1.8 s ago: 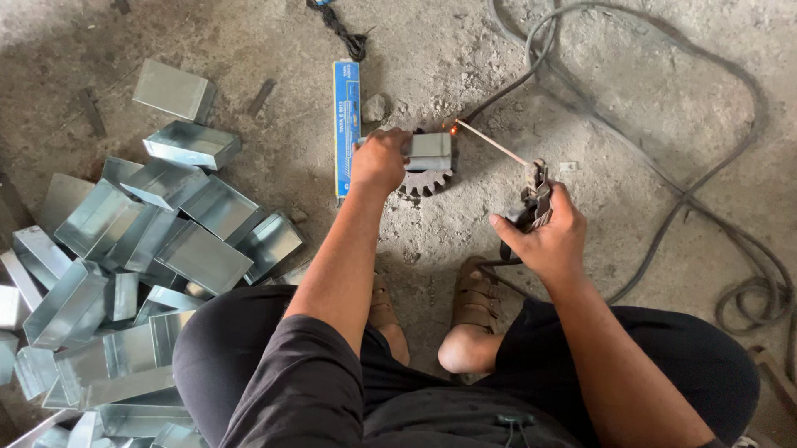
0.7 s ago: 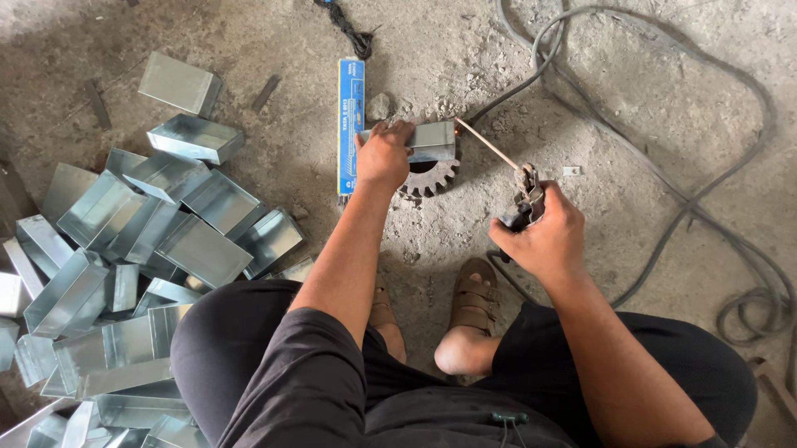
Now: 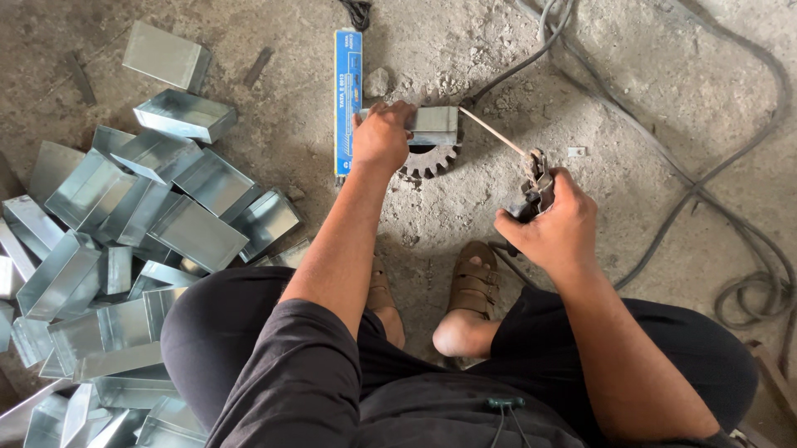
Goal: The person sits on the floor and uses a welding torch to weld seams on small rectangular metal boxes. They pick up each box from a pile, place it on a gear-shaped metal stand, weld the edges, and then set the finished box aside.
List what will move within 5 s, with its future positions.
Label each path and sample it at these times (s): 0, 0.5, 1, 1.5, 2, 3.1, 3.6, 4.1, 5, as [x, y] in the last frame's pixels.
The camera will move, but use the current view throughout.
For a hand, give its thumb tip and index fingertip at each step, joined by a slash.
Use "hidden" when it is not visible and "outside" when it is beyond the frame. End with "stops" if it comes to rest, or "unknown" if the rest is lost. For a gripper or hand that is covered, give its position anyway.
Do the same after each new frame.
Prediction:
welding electrode holder with rod: [534, 189] [532, 189] [532, 189] [531, 190] [565, 177] [557, 193] [536, 198] [523, 200] [522, 199]
right hand: [502, 207]/[538, 185] [500, 207]/[535, 192] [499, 206]/[533, 188] [499, 206]/[531, 191] [531, 185]/[549, 180] [523, 196]/[539, 188] [504, 209]/[531, 196] [496, 214]/[526, 185] [494, 212]/[524, 185]

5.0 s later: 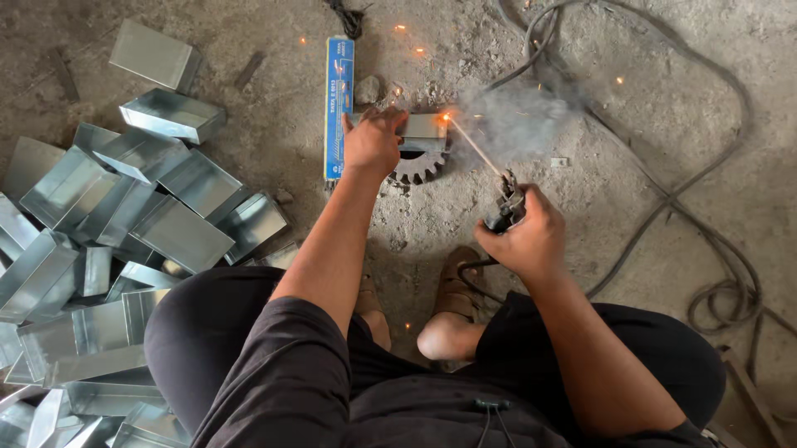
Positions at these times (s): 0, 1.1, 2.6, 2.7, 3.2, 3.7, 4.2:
welding electrode holder with rod: [509, 205] [519, 204] [532, 198] [533, 195] [529, 200] stops
small rectangular metal box: [410, 131] [412, 130] [392, 143] [390, 150] [396, 144] [405, 143] [407, 129]
left hand: [394, 138]/[405, 114] [397, 137]/[407, 114] [397, 173]/[405, 168] [402, 177]/[401, 174] [376, 126]/[382, 119] [394, 149]/[400, 114] [395, 135]/[397, 114]
right hand: [483, 217]/[512, 192] [492, 216]/[520, 201] [493, 210]/[527, 195] [494, 208]/[528, 198] stops

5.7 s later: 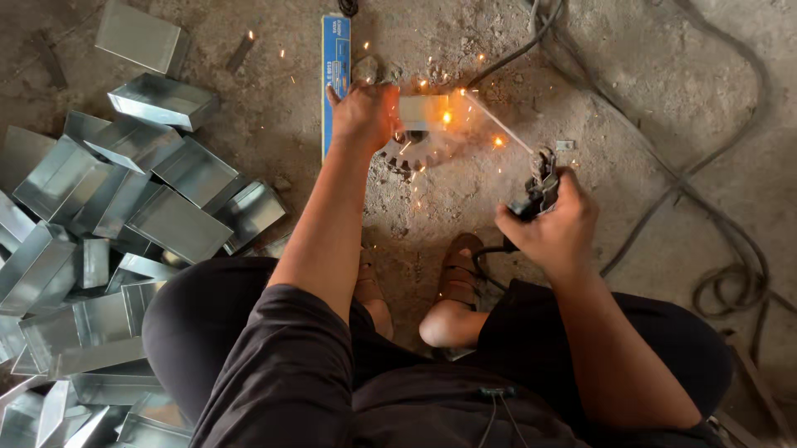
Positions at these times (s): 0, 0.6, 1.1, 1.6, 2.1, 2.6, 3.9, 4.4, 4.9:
welding electrode holder with rod: [542, 187] [548, 182] [549, 185] [520, 198] [515, 195] [515, 194] [508, 206] stops
small rectangular metal box: [408, 112] [397, 124] [407, 123] [404, 125] [406, 124] stops
left hand: [398, 128]/[389, 108] [381, 124]/[376, 139] [390, 114]/[400, 111] [396, 97]/[396, 96] [396, 95]/[398, 94] [396, 98]/[398, 99] [390, 118]/[396, 104] [392, 124]/[402, 116] [394, 130]/[404, 107]
right hand: [503, 203]/[538, 185] [506, 199]/[546, 176] [511, 200]/[548, 187] [490, 219]/[519, 200] [486, 215]/[517, 198] [487, 216]/[515, 197] [482, 222]/[513, 199] [483, 217]/[510, 195] [482, 217]/[510, 190]

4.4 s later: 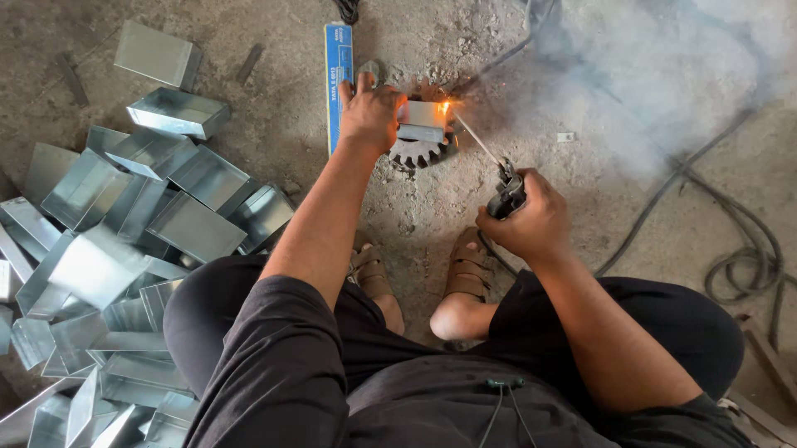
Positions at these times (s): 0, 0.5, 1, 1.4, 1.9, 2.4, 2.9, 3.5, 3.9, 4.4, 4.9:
welding electrode holder with rod: [507, 193] [504, 193] [509, 192] [542, 175] [540, 173] [539, 178] [531, 180] [526, 184] stops
small rectangular metal box: [408, 118] [410, 118] [414, 112] [405, 124] [399, 137] [401, 143] [408, 129] [407, 115] [409, 110] stops
left hand: [392, 121]/[401, 112] [394, 126]/[403, 104] [389, 119]/[393, 106] [387, 126]/[400, 106] [401, 151]/[401, 152] [378, 119]/[382, 121] [394, 138]/[399, 110] [397, 133]/[396, 103] [399, 130]/[395, 97] stops
right hand: [483, 206]/[509, 182] [482, 206]/[509, 178] [484, 213]/[513, 196] [505, 187]/[542, 173] [504, 187]/[541, 176] [505, 192]/[536, 180] [501, 194]/[533, 177] [496, 202]/[523, 179] stops

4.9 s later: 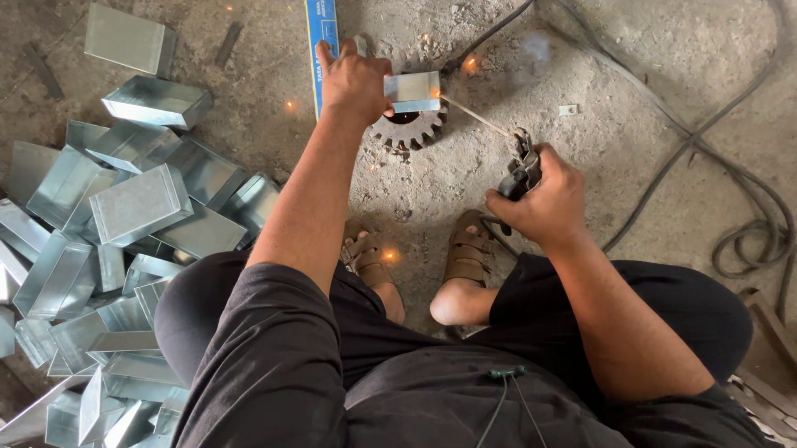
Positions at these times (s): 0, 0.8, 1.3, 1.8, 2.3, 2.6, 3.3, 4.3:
welding electrode holder with rod: [522, 168] [536, 161] [545, 153] [573, 150] [555, 138] [548, 115] [523, 121] [558, 141]
small rectangular metal box: [400, 92] [401, 94] [397, 118] outside hidden hidden hidden hidden
small rectangular metal box: hidden hidden hidden hidden hidden [277, 274] [321, 256] [413, 104]
left hand: [389, 112]/[387, 78] [392, 114]/[387, 78] [387, 131]/[384, 101] outside [297, 181]/[277, 185] [300, 208]/[296, 213] [336, 235]/[336, 233] [392, 111]/[425, 67]
right hand: [492, 188]/[523, 164] [500, 176]/[536, 151] [507, 169]/[544, 157] [531, 161]/[563, 156] [512, 158]/[551, 143] [505, 148]/[543, 136] [483, 146]/[517, 133] [518, 159]/[555, 148]

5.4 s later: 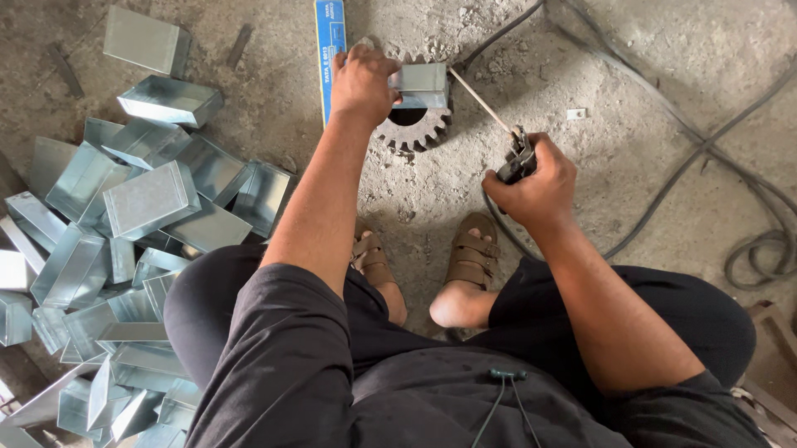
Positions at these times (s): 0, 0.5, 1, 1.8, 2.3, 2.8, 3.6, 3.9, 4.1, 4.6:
welding electrode holder with rod: [519, 158] [519, 156] [521, 156] [536, 151] [541, 149] [539, 152] [529, 154] [526, 156] stops
small rectangular metal box: [410, 86] [411, 88] [413, 85] [411, 91] [400, 101] [406, 113] [402, 83] stops
left hand: [398, 102]/[397, 68] [398, 101]/[398, 70] [399, 99]/[386, 70] [395, 110]/[397, 78] [414, 135]/[406, 127] [383, 100]/[375, 91] [379, 90]/[385, 61] [384, 95]/[389, 62] stops
right hand: [492, 170]/[517, 148] [492, 167]/[519, 144] [494, 172]/[518, 154] [504, 160]/[533, 145] [508, 158]/[539, 144] [507, 161]/[533, 145] [501, 165]/[529, 146] [500, 169]/[525, 147] stops

